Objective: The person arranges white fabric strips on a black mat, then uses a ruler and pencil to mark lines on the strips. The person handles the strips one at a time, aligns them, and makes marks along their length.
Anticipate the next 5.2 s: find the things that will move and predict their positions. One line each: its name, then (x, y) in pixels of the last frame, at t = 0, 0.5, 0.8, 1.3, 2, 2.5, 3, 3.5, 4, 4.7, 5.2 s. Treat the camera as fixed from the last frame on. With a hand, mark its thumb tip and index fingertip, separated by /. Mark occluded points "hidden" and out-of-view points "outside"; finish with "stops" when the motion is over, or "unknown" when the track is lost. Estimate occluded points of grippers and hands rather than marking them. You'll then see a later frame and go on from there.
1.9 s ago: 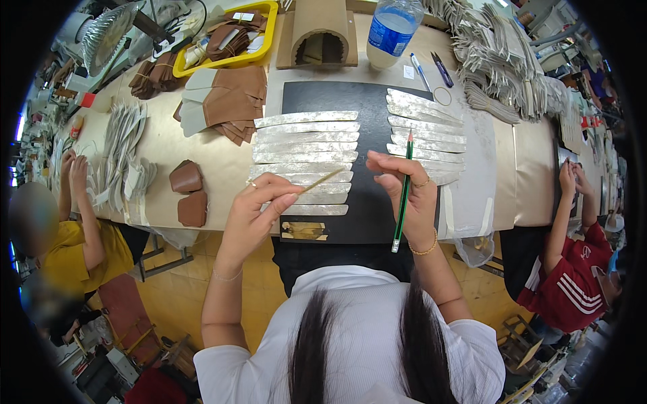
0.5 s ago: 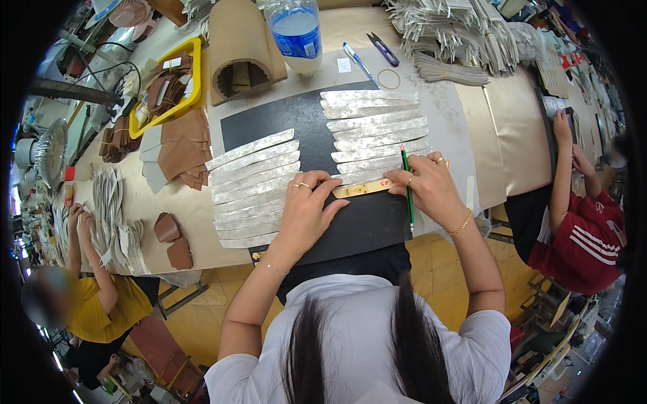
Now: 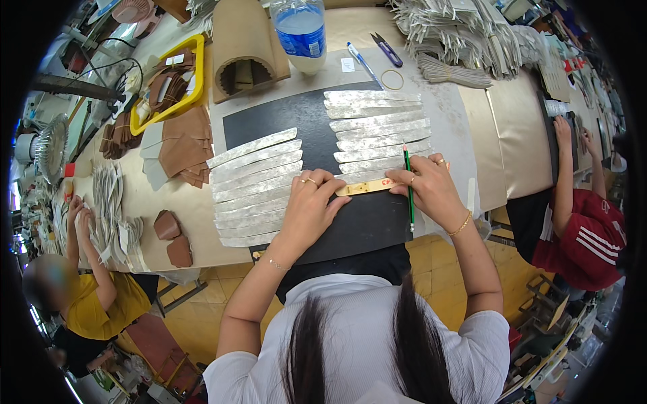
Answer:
green pencil: (409, 189) (410, 191) (411, 189) (410, 188) (406, 194) (399, 193) (402, 186) (441, 190) (437, 191) (398, 180) (391, 188)
left hand: (347, 202)/(342, 186) (348, 199)/(344, 188) (347, 198)/(344, 190) (346, 197)/(344, 191) (347, 197)/(346, 191) (349, 198)/(351, 189) (353, 197)/(351, 189) (350, 186)/(347, 175) stops
right hand: (393, 191)/(393, 176) (393, 193)/(393, 176) (394, 192)/(395, 175) (395, 188)/(395, 176) (374, 187)/(376, 182) (368, 191)/(374, 189) (371, 189)/(377, 190) (414, 176)/(402, 177) (410, 179)/(400, 179) (369, 176)/(373, 179) (367, 180)/(372, 181)

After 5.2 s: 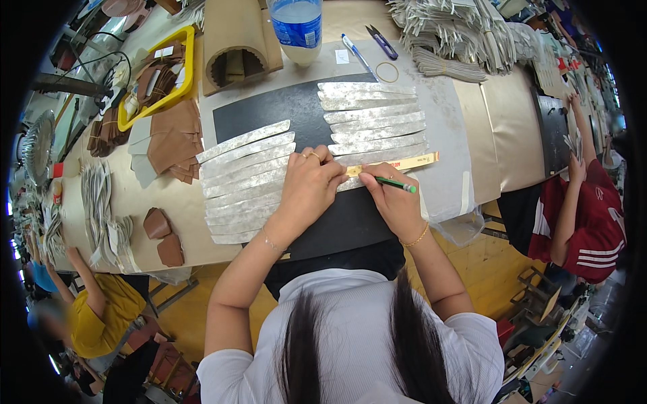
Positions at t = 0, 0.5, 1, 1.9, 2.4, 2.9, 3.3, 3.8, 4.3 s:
yellow ruler template: (387, 166) (386, 154) (387, 155) (389, 154) (389, 153) (391, 153) (387, 154) (388, 143) hidden
green pencil: (386, 182) (435, 173) (431, 176) (419, 172) (406, 166) (395, 166) (412, 161) (434, 167) (428, 164)
left hand: (346, 178)/(342, 171) (346, 168)/(342, 159) (348, 168)/(345, 159) (350, 168)/(347, 159) (352, 168)/(348, 159) (352, 166)/(348, 160) (351, 165)/(348, 157) (346, 155)/(342, 145) unknown
right hand: (361, 173)/(367, 175) (408, 158)/(395, 159) (404, 162)/(393, 162) (389, 161)/(382, 162) (377, 159)/(376, 158) (370, 158)/(372, 160) (383, 154)/(381, 157) (408, 151)/(396, 153) (399, 151)/(390, 152)

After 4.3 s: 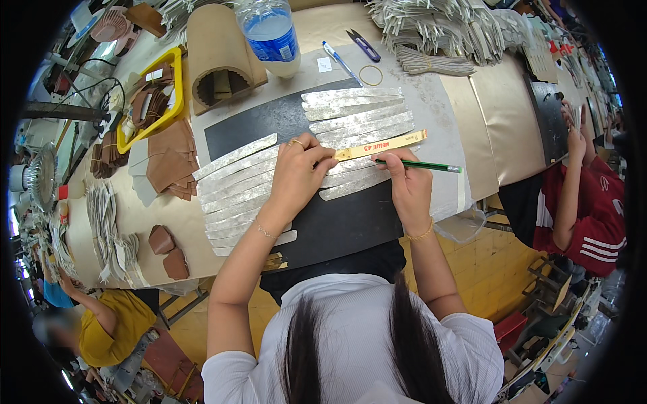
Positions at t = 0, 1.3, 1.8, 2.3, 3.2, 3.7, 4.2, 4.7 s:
green pencil: (418, 165) (424, 151) (421, 156) (418, 156) (392, 143) (375, 138) (420, 136) (418, 144)
right hand: (386, 154)/(379, 156) (394, 138)/(384, 140) (391, 143)/(382, 147) (388, 147)/(380, 150) (362, 137)/(361, 142) (350, 139)/(358, 144) (389, 124)/(381, 126) (386, 131)/(380, 133)

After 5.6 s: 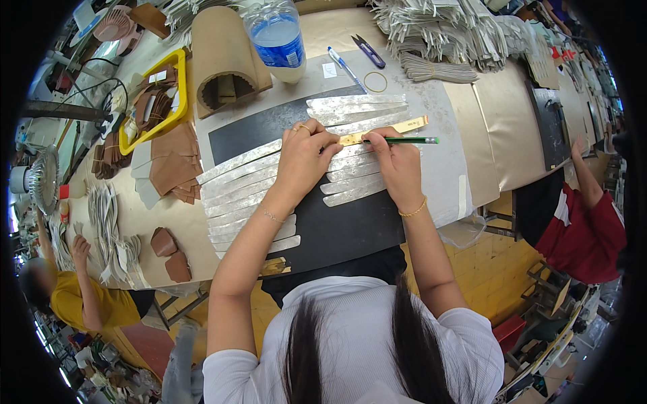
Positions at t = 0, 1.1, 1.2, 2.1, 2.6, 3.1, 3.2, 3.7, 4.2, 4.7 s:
yellow ruler template: (377, 132) (372, 120) (372, 120) (373, 119) (374, 120) (369, 111) stops
green pencil: (399, 140) (425, 140) (422, 142) (400, 129) (369, 124) (415, 111) (417, 115) (411, 118) (381, 107) (364, 112)
left hand: (340, 148)/(336, 139) (333, 134)/(331, 125) (332, 134)/(329, 124) (333, 135)/(330, 126) (334, 134)/(330, 128) (330, 124)/(326, 117) (327, 121)/(324, 114) (328, 124)/(326, 116) stops
right hand: (370, 135)/(368, 137) (393, 124)/(385, 124) (390, 129)/(383, 129) (368, 122)/(364, 126) (345, 122)/(351, 123) (388, 100)/(378, 110) (389, 103)/(378, 113) (384, 107)/(376, 116) (350, 105)/(353, 112) (342, 112)/(349, 116)

